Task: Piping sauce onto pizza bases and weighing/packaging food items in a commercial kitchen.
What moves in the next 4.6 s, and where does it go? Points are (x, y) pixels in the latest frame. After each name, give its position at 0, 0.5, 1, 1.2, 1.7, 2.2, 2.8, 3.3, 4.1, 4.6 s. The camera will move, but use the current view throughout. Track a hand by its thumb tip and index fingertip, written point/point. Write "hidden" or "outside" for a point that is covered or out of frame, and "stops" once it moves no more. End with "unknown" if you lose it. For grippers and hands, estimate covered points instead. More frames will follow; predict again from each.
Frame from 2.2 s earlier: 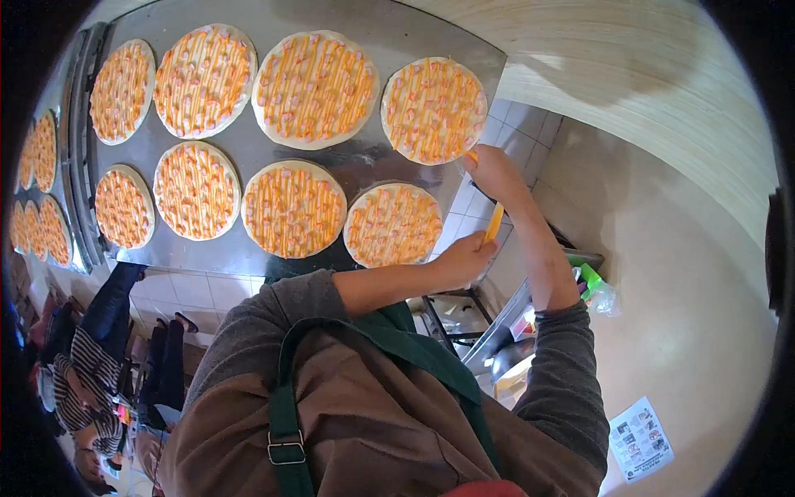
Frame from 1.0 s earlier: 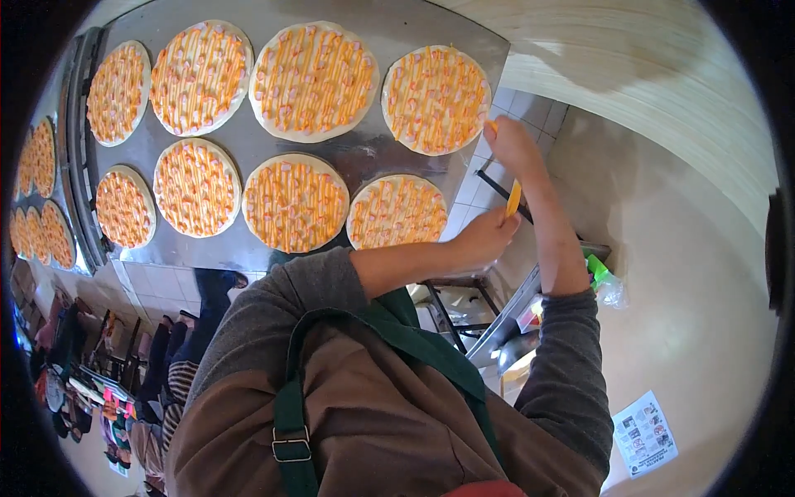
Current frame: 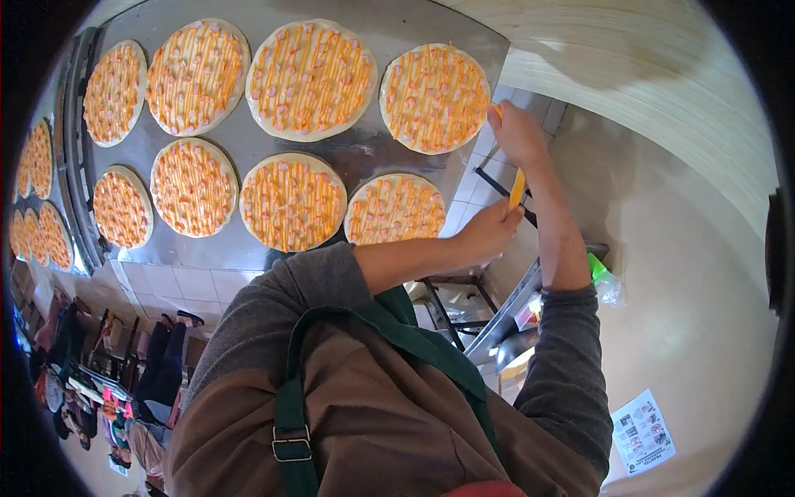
piping bag of orange sauce: (518, 180) (513, 193) (504, 192) (511, 146) (501, 141) (486, 147) (445, 156) (415, 159) (384, 110) (369, 106)
left hand: (521, 209)/(516, 224) (520, 220)/(513, 233) (515, 217)/(506, 230) (517, 178)/(511, 192) (510, 174)/(508, 185) (500, 179)/(494, 192) (461, 175)/(463, 191) (423, 176)/(429, 197) (386, 136)/(398, 161) (376, 135)/(392, 157)
right hand: (489, 110)/(500, 118) (469, 125)/(480, 129) (457, 125)/(469, 131) (460, 81)/(473, 88) (442, 78)/(460, 81) (425, 80)/(441, 84) (353, 89)/(375, 85) (336, 91)/(350, 88) (309, 49)/(329, 45) (294, 53)/(312, 49)

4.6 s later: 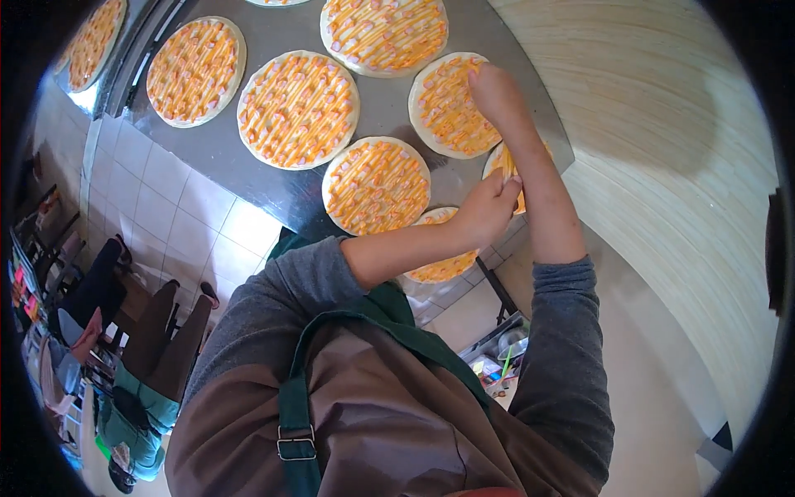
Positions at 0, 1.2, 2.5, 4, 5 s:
piping bag of orange sauce: (507, 159) (463, 303) (456, 305) (430, 292) (361, 294)
left hand: (516, 184)/(509, 202) (462, 345)/(448, 333) (452, 336)/(437, 326) (428, 327)/(412, 313) (333, 343)/(323, 320)
right hand: (468, 78)/(476, 85) (442, 233)/(444, 240) (454, 239)/(454, 240) (399, 203)/(406, 204) (408, 223)/(399, 216)

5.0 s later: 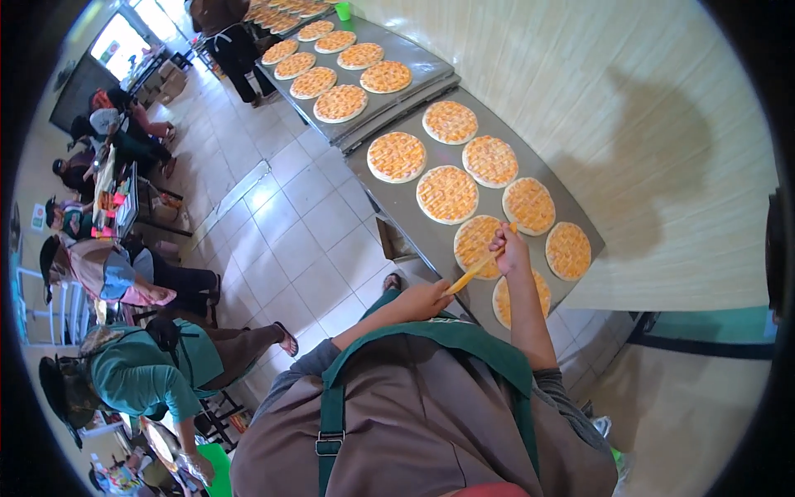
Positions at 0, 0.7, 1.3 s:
piping bag of orange sauce: (478, 266) (346, 153) (346, 6)
left hand: (453, 298)/(446, 291) (329, 183)/(331, 184) (259, 140)/(259, 146)
right hand: (506, 222)/(502, 222) (344, 122)/(343, 121) (344, 10)/(347, 10)

